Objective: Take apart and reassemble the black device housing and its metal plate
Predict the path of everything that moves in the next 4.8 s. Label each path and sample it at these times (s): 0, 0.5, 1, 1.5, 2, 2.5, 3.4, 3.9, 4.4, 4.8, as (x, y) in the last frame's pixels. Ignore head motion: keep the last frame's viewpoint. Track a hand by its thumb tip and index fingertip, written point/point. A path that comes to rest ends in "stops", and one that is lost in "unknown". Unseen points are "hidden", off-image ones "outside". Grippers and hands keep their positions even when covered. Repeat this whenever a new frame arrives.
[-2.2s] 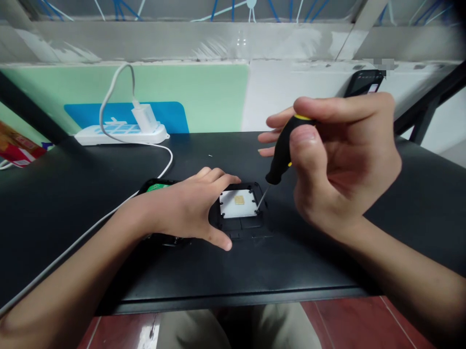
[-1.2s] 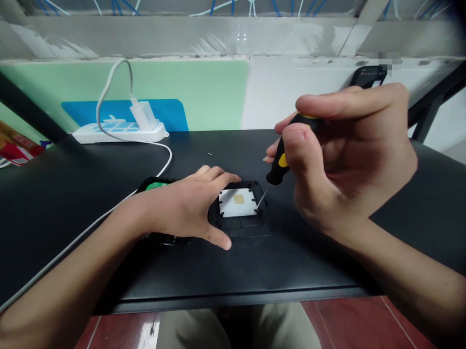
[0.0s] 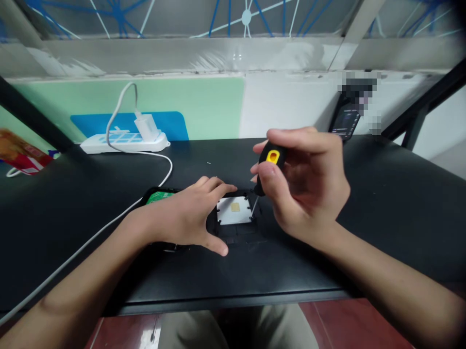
black and yellow screwdriver: (266, 173) (266, 166) (266, 168) (253, 157) (248, 161) (252, 167) stops
left hand: (225, 249)/(240, 192) (221, 251)/(224, 193) (223, 254)/(220, 190) (226, 257)/(217, 192) (226, 254)/(217, 193) (226, 255)/(216, 199) (227, 254)/(217, 199) (226, 255)/(216, 202) (220, 248)/(214, 218) (219, 249)/(216, 219)
right hand: (259, 171)/(266, 138) (255, 175)/(268, 133) (252, 178)/(269, 133) (254, 161)/(278, 139) (251, 163)/(272, 141) (261, 151)/(272, 132) (257, 152)/(265, 132) stops

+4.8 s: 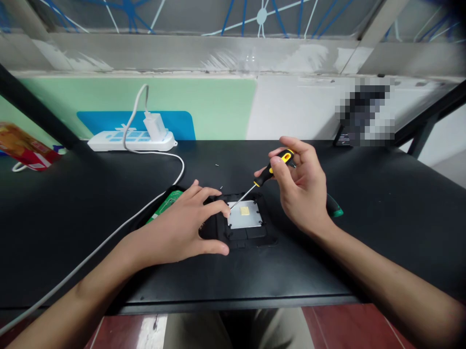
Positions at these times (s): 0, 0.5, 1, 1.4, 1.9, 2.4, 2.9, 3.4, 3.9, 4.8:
black and yellow screwdriver: (264, 175) (266, 174) (266, 175) (264, 177) (266, 176) (267, 176) (262, 174) (224, 181) (234, 180) (236, 176)
right hand: (272, 160)/(281, 141) (274, 159)/(282, 139) (274, 159)/(282, 140) (272, 164)/(280, 141) (274, 163)/(284, 140) (275, 162)/(282, 141) (270, 167)/(278, 135) (235, 179)/(205, 141) (230, 184)/(223, 148) (225, 180)/(229, 146)

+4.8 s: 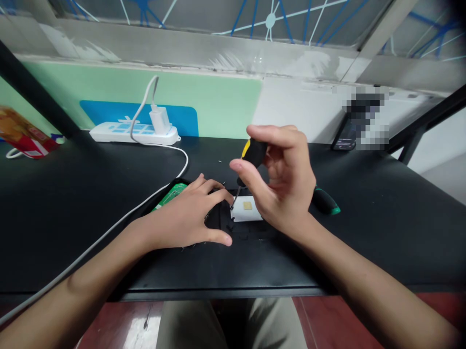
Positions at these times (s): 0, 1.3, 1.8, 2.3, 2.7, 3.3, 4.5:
right hand: (235, 169)/(245, 135) (257, 165)/(250, 127) (252, 165)/(246, 129) (238, 172)/(243, 139) (243, 168)/(252, 124) (241, 167)/(251, 130) (257, 161)/(246, 131)

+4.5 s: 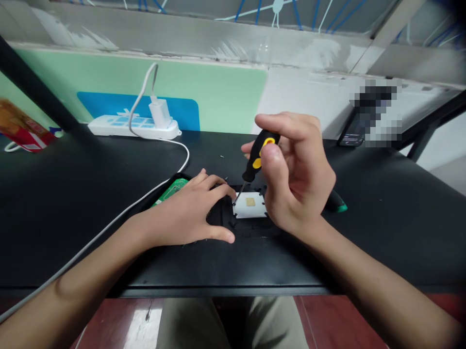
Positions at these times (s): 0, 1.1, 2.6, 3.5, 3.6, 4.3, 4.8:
black and yellow screwdriver: (255, 162) (255, 161) (290, 163) (327, 159) stops
black cover with metal plate: (250, 211) (250, 211) (250, 211) (248, 208) (248, 208) (270, 209) (278, 207)
black device housing base: (173, 189) (173, 189) (173, 189) (173, 189) (173, 189) (182, 214) (232, 216)
green circuit board: (174, 189) (174, 189) (174, 189) (174, 189) (174, 189) (184, 211) (233, 213)
left hand: (236, 238)/(237, 201) (234, 237)/(236, 200) (237, 242)/(236, 203) (236, 239)/(231, 199) (232, 229)/(228, 188) (161, 248)/(174, 178) (206, 257)/(211, 182)
right hand: (264, 154)/(252, 120) (247, 155)/(242, 121) (274, 153)/(278, 136) (258, 207)/(254, 181) (249, 230)/(242, 192) (273, 236)/(256, 194) (279, 240)/(263, 194)

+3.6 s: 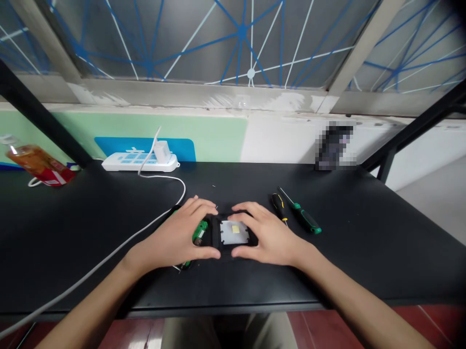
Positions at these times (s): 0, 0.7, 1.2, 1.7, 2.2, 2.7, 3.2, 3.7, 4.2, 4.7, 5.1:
black cover with metal plate: (235, 234) (254, 234) (261, 232) (267, 223) (262, 232) (253, 222) (266, 237) (256, 236) stops
black device housing base: (191, 240) (179, 243) (215, 245) (215, 241) (213, 243) (213, 243) (216, 242) stops
green circuit board: (198, 234) (181, 241) (216, 243) (216, 239) (214, 241) (213, 241) (217, 241) stops
left hand: (220, 255)/(217, 218) (162, 273)/(174, 209) (200, 280)/(204, 213) (203, 272)/(206, 209) (200, 273)/(205, 211) (200, 273)/(205, 211) (206, 275)/(210, 212) (207, 280)/(208, 211) (207, 273)/(209, 213) (206, 274)/(208, 212) (205, 274)/(206, 209)
right hand: (234, 255)/(230, 220) (256, 259)/(242, 220) (261, 262)/(248, 220) (267, 252)/(257, 205) (263, 260)/(251, 212) (257, 248)/(243, 199) (270, 267)/(257, 209) (239, 273)/(230, 225) (244, 267)/(235, 236) stops

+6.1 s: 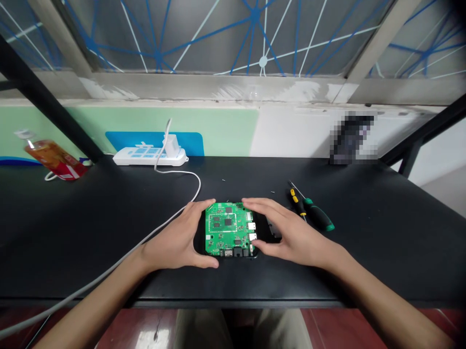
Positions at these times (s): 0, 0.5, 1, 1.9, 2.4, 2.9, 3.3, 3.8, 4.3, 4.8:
black device housing base: (228, 236) (229, 248) stops
green circuit board: (230, 229) (233, 219) (238, 213) (238, 212) (237, 213) (237, 215) (238, 214) (245, 213) stops
left hand: (218, 263)/(217, 201) (219, 271)/(212, 192) (219, 243)/(217, 189) (223, 234)/(226, 187) (223, 236)/(225, 189) (223, 239)/(225, 193) (228, 245)/(229, 188) (241, 236)/(250, 186) (251, 252)/(234, 184) (252, 254)/(229, 185)
right hand: (255, 240)/(243, 205) (256, 234)/(256, 190) (260, 227)/(265, 181) (253, 246)/(258, 186) (250, 241)/(259, 184) (250, 242)/(259, 183) (252, 241)/(258, 184) (252, 249)/(268, 182) (239, 255)/(252, 170) (237, 258)/(253, 172)

